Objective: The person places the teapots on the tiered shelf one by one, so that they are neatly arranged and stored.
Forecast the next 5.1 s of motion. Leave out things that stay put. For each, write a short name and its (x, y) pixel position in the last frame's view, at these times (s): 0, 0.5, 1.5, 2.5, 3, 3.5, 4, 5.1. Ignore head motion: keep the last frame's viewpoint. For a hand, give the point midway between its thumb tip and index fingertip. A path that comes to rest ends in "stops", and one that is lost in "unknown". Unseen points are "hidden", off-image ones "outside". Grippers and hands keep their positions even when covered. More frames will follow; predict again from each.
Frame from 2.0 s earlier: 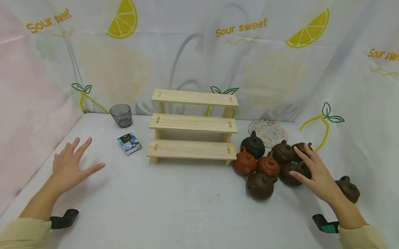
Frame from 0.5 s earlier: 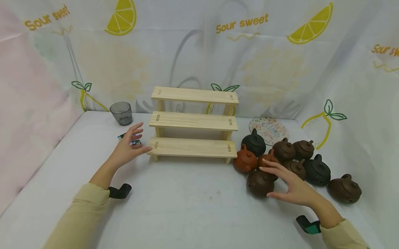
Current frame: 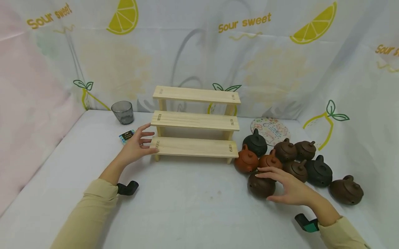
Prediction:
dark brown clay teapot: (261, 185) (260, 186) (255, 189) (253, 188) (247, 189) (234, 177) (222, 157) (192, 122)
right hand: (258, 188) (257, 191) (254, 192) (246, 190) (242, 193) (229, 180) (217, 159) (186, 123)

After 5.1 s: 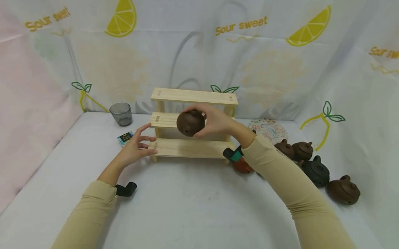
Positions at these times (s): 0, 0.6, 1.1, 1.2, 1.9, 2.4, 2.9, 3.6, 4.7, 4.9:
dark brown clay teapot: (190, 123) (173, 99) (172, 90) stops
right hand: (184, 124) (168, 99) (167, 90) (168, 89) (168, 87) (175, 92) (191, 109) (213, 124) (242, 159) (243, 161)

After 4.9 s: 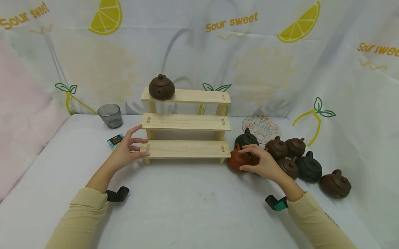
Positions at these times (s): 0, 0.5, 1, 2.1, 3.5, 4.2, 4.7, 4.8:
red clay teapot: (238, 160) (238, 161) (239, 162) (243, 149) (204, 107) (191, 90) stops
right hand: (237, 161) (234, 165) (234, 164) (238, 152) (198, 109) (185, 91) stops

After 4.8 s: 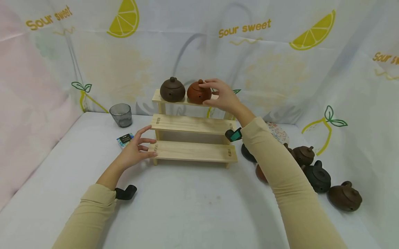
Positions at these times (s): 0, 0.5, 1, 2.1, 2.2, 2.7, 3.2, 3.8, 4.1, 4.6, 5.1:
red clay teapot: (261, 174) (261, 174) (261, 174) (261, 174) (261, 174) (261, 174) (275, 172) (269, 177) (268, 174) (263, 159) (253, 140)
right hand: (198, 94) (216, 103) (230, 117) (256, 144) (258, 147) (264, 166) (265, 175) (256, 179) (256, 177) (251, 162) (244, 143)

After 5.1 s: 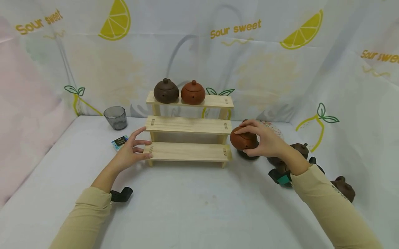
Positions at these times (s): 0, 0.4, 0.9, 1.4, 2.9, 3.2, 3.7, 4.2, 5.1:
red clay teapot: (243, 138) (238, 125) (229, 111) (222, 98) (219, 95) stops
right hand: (237, 142) (231, 129) (222, 114) (215, 100) (235, 108) (239, 117) (246, 130) (247, 140) (243, 148)

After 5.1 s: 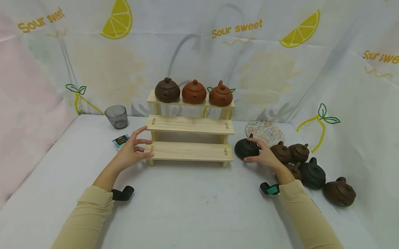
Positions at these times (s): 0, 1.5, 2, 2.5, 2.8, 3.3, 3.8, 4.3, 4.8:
black clay teapot: (247, 149) (249, 141) (248, 136) (239, 131) (231, 130) (222, 127) stops
right hand: (243, 148) (245, 141) (245, 137) (236, 132) (229, 131) (218, 128) (216, 126) (219, 126) (225, 128)

